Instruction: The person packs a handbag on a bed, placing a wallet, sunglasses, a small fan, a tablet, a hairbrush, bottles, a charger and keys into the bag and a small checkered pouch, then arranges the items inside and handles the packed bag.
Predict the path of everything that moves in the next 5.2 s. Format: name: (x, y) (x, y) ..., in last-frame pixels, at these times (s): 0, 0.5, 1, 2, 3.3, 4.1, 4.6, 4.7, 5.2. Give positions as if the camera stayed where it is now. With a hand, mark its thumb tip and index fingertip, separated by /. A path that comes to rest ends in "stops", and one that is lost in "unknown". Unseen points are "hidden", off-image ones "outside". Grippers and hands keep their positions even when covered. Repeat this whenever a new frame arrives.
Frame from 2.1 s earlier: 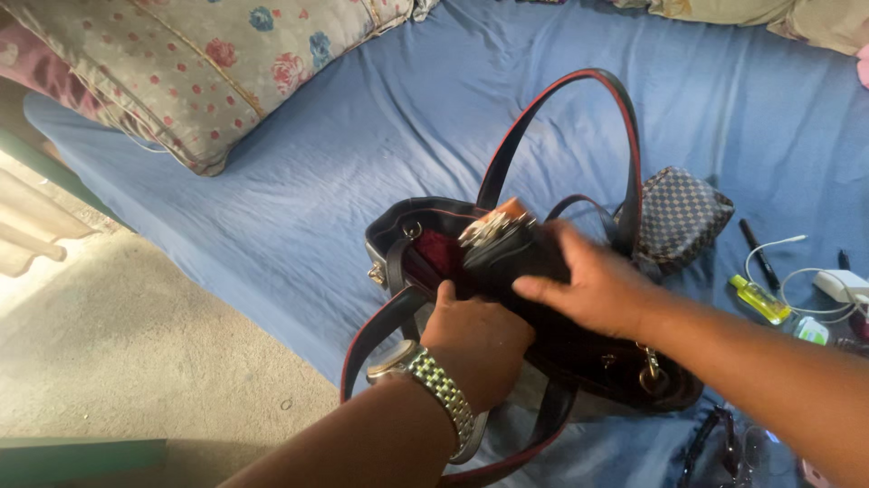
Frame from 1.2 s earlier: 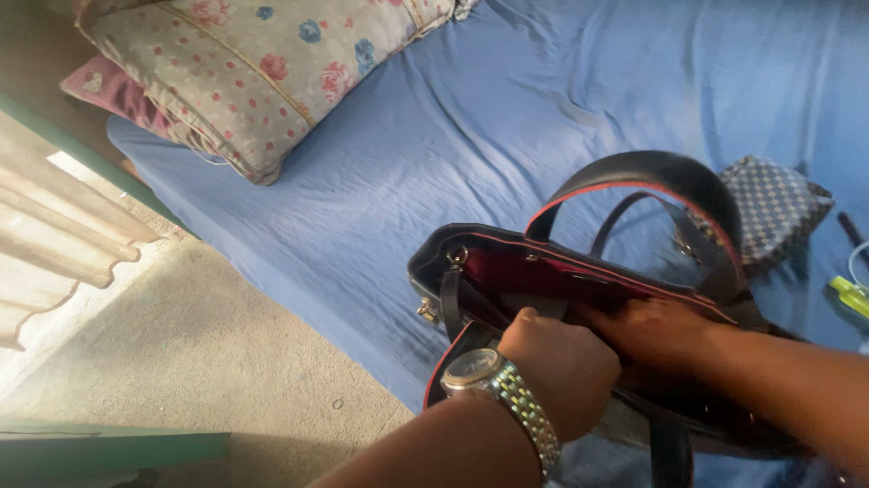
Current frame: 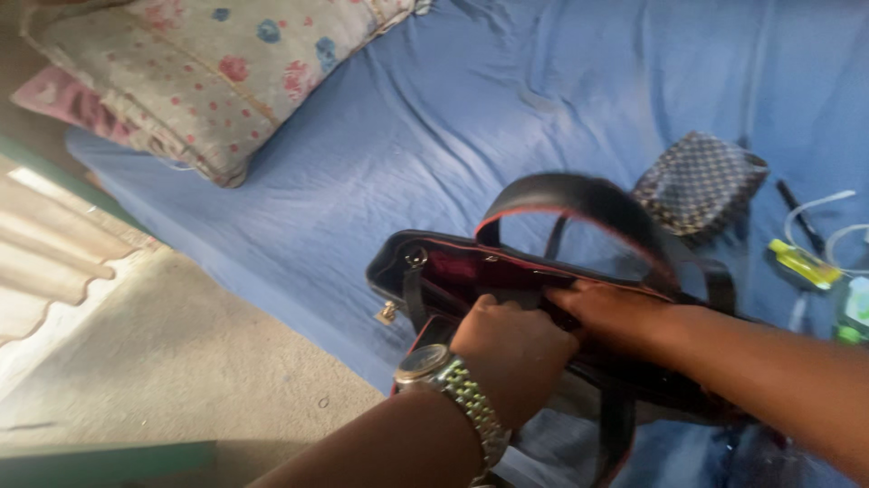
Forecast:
black handbag with red lining: (557, 332) (527, 285) (536, 322) (557, 348) (840, 128) hidden hidden hidden hidden
left hand: (547, 365)/(555, 361) (556, 372)/(574, 362) (581, 356)/(586, 339) (643, 362)/(623, 322) outside unknown
right hand: (571, 343)/(556, 308) (608, 227)/(592, 218) (653, 297)/(634, 286) (677, 396)/(659, 329) outside unknown

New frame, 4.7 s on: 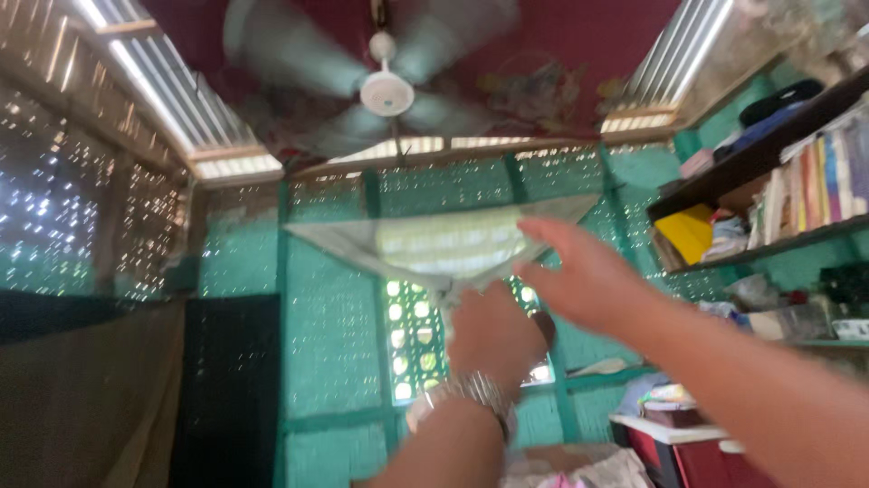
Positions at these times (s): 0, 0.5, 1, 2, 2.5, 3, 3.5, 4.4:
bunch of keys with carabiner: hidden hidden outside hidden hidden (471, 10) (530, 31) (532, 69)
left hand: (545, 319)/(505, 301) (538, 149)/(497, 143) (522, 111)/(475, 88) (471, 1)/outside outside outside/(482, 8) (536, 31)/(541, 35) (514, 40)/(509, 11)
right hand: (519, 268)/(522, 224) (519, 137)/(522, 100) (521, 109)/(521, 73) (508, 50)/outside (512, 43)/outside outside/(507, 22) outside/(523, 18) (520, 23)/(527, 47)

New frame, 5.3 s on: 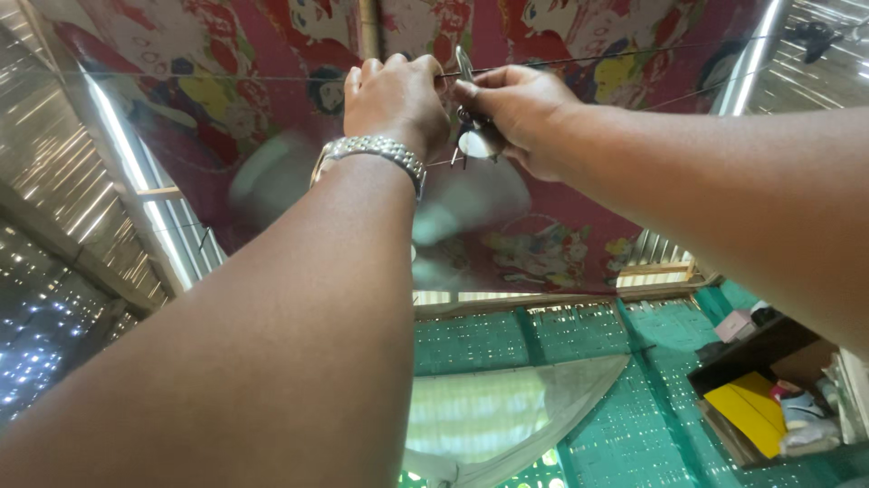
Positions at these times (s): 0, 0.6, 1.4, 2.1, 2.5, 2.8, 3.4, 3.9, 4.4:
bunch of keys with carabiner: (474, 131) (436, 179) (503, 454) outside hidden outside outside stops
left hand: (448, 114)/(433, 90) (340, 154)/(317, 63) (449, 455)/(431, 420) outside unknown
right hand: (457, 84)/(464, 88) (414, 137)/(420, 144) (480, 405)/(479, 413) outside unknown

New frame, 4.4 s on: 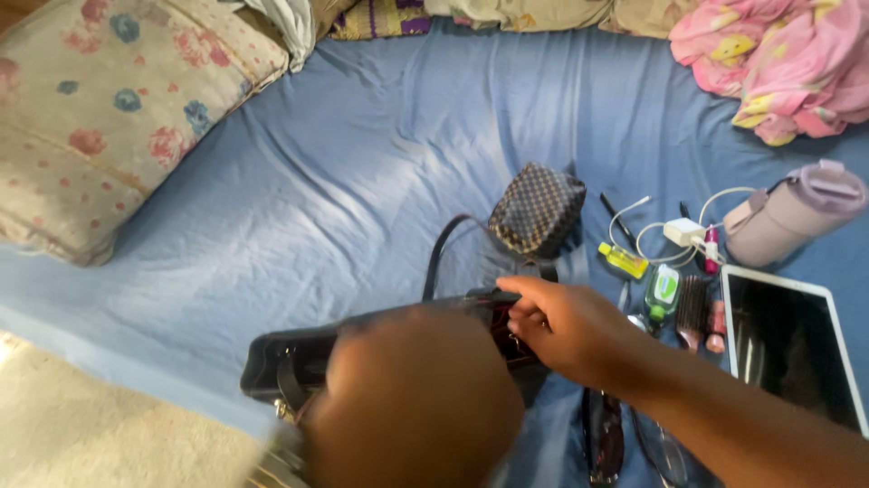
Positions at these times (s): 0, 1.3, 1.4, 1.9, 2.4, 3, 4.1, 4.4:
black handbag with red lining: (387, 346) (396, 354) (388, 352) (388, 305) (397, 336) (407, 329) (415, 340) (414, 339)
left hand: (478, 370)/(466, 363) (426, 405)/(435, 371) (434, 374)/(443, 364) (406, 332)/(426, 318) (420, 372)/(436, 352) (428, 376)/(441, 358) (483, 359)/(451, 267) (485, 345)/(444, 259)
right hand: (511, 319)/(501, 293) (462, 309)/(475, 283) (456, 309)/(461, 281) (469, 245)/(457, 231) (457, 311)/(443, 249) (458, 275)/(452, 244) (520, 398)/(521, 371) (544, 350)/(540, 338)

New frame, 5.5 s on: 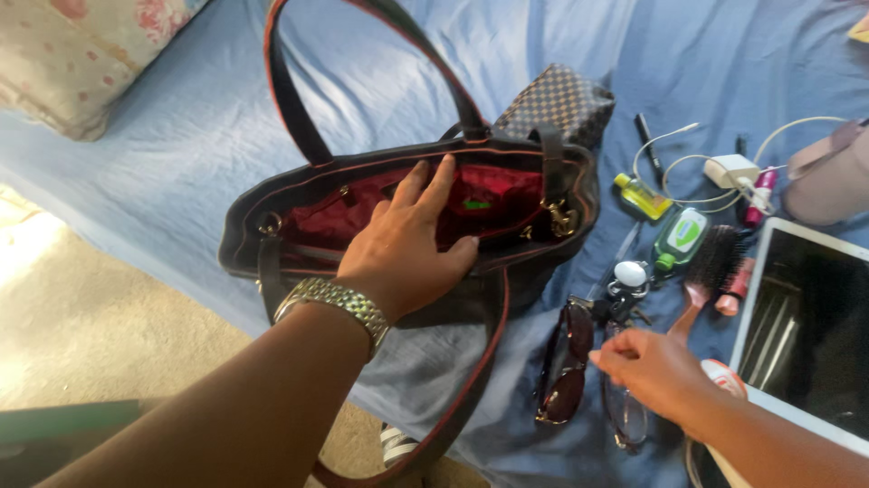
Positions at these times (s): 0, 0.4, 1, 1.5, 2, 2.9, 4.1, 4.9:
black handbag with red lining: (414, 230) (420, 228) (423, 233) (412, 237) (414, 237) (417, 226) (417, 232) (490, 220)
dark sunglasses: (565, 362) (546, 357) (644, 321) (436, 209) hidden hidden hidden hidden
left hand: (473, 249)/(444, 151) (473, 251)/(444, 154) (476, 251)/(451, 160) (485, 262)/(445, 159) (494, 236)/(468, 194) (537, 255)/(526, 247) (543, 232)/(529, 241) (466, 173)/(466, 199)
right hand: (590, 356)/(604, 362) (533, 364)/(562, 381) (666, 334)/(663, 331) (506, 225)/(500, 206) (516, 225)/(516, 211) (526, 185)/(502, 152) (515, 201)/(499, 190) (634, 356)/(670, 344)

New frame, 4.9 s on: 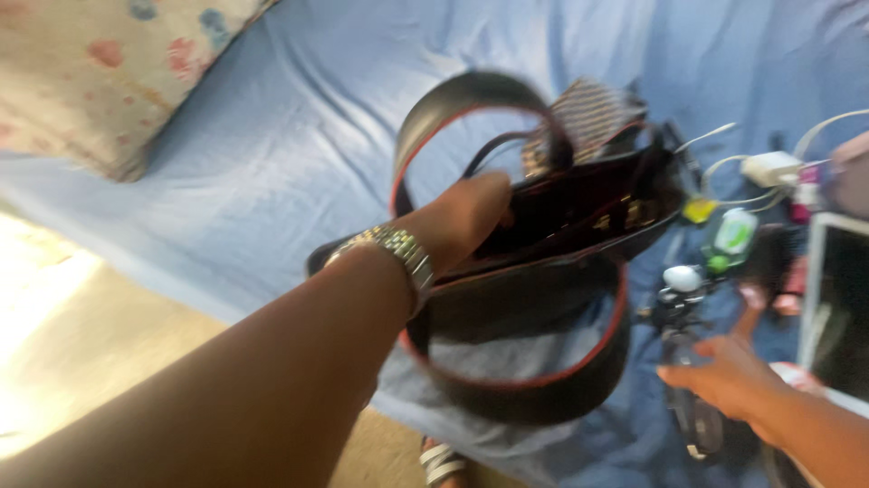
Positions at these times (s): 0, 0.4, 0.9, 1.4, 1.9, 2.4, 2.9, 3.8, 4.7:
black handbag with red lining: (516, 251) (515, 230) (446, 274) (465, 250) (450, 248) (465, 236) (464, 236) (443, 251) (443, 251)
clear eyeglasses: (693, 393) (689, 360) (811, 262) (497, 164) (490, 197) (472, 213) hidden hidden hidden
white and orange handheld fan: (797, 382) (797, 382) (797, 382) (797, 382) (797, 382) (797, 382) (797, 382) (797, 382) (751, 385)
left hand: (488, 206)/(487, 229) (474, 204)/(474, 222) (508, 143)/(511, 180) (505, 158)/(512, 196) (492, 106)/(524, 154) (471, 119)/(509, 168) (463, 110)/(499, 167) (708, 255)/(637, 239) (638, 202)/(564, 216)
right hand: (665, 372)/(700, 356) (675, 424)/(712, 336) (834, 271)/(792, 217) (559, 158)/(551, 180) (555, 206)/(559, 197) (513, 217)/(499, 208) (557, 222)/(556, 222) (801, 271)/(784, 271) (717, 406)/(770, 356)

